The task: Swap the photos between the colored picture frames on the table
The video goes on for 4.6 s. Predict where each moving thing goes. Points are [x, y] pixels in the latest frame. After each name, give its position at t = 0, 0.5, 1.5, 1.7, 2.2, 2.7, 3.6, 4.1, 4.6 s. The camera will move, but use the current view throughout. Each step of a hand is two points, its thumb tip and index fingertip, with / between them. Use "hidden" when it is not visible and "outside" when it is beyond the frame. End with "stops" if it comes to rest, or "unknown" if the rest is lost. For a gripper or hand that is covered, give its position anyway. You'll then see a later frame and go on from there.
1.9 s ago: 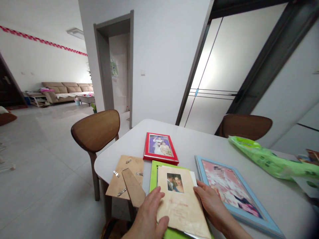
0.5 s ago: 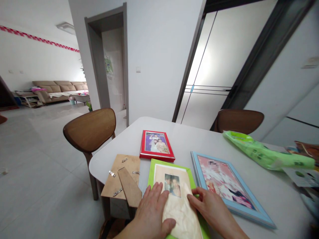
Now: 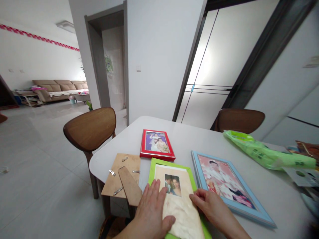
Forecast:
green picture frame: [175, 199] [175, 199] [175, 199] [175, 199] [172, 193] [173, 192] [169, 192] [167, 192] [167, 195]
brown backing board with stand: [123, 176] [123, 176] [167, 192] [171, 191] [170, 190] [171, 191] [169, 189] [167, 190] [167, 193]
photo of woman in yellow dress with cream backing paper: [175, 197] [172, 194] [180, 178] hidden hidden hidden hidden hidden hidden
left hand: [174, 220]/[167, 189] [168, 207]/[165, 187] [158, 221]/[160, 200] [172, 228]/[171, 203] outside/[168, 207] outside/[167, 208] outside/[167, 209] outside/[167, 215] outside/[162, 219]
right hand: [190, 192]/[194, 204] [185, 188]/[187, 185] [183, 217]/[175, 198] [191, 219]/[184, 204] [188, 196]/[184, 190] [186, 186]/[181, 188] [177, 222]/[167, 214] [157, 193]/[154, 194] [163, 169]/[162, 171]

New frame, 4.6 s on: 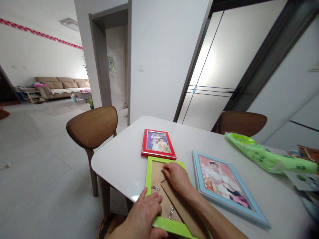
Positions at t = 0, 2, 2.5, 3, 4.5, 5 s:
green picture frame: [169, 193] [197, 160] [226, 176] [225, 181] stops
photo of woman in yellow dress with cream backing paper: hidden [201, 161] [226, 176] [224, 180] stops
red picture frame: [159, 143] [159, 143] [159, 143] [159, 141] [165, 192] [164, 191]
right hand: [164, 169]/[164, 171] [228, 190]/[216, 181] [247, 185]/[241, 186] [203, 173]/[200, 164] [151, 220]/[144, 207] [180, 196]/[174, 189]

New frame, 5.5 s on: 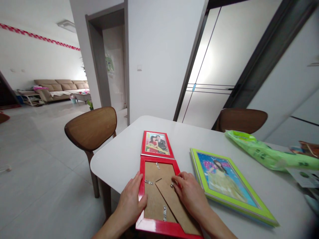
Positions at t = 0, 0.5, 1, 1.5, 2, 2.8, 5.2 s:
red picture frame: [163, 193] [163, 193] [162, 193] [163, 193] [163, 192] [166, 194] [166, 210]
brown backing board with stand: [162, 190] [162, 190] [162, 189] [162, 190] [162, 189] [123, 182] [112, 184]
purple wedding photo with cream backing paper: hidden hidden hidden hidden hidden [166, 191] [137, 182]
left hand: [143, 193]/[143, 174] [142, 193]/[143, 174] [142, 193]/[142, 175] [142, 193]/[142, 174] [145, 192]/[144, 174] [114, 172]/[114, 176] [130, 208]/[135, 189]
right hand: [174, 181]/[171, 180] [150, 179]/[148, 181] [165, 217]/[160, 216] [158, 166]/[156, 164] [169, 198]/[165, 187] [184, 194]/[184, 183] [151, 182]/[150, 172]

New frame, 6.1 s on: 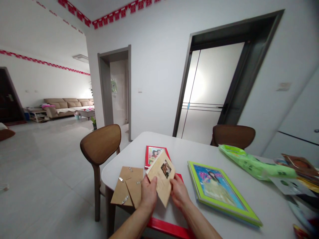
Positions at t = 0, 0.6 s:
purple wedding photo with cream backing paper: [162, 177] [171, 197]
left hand: [154, 175]/[154, 168] [170, 237]/[166, 195]
right hand: [170, 178]/[168, 171] [181, 190]/[177, 178]

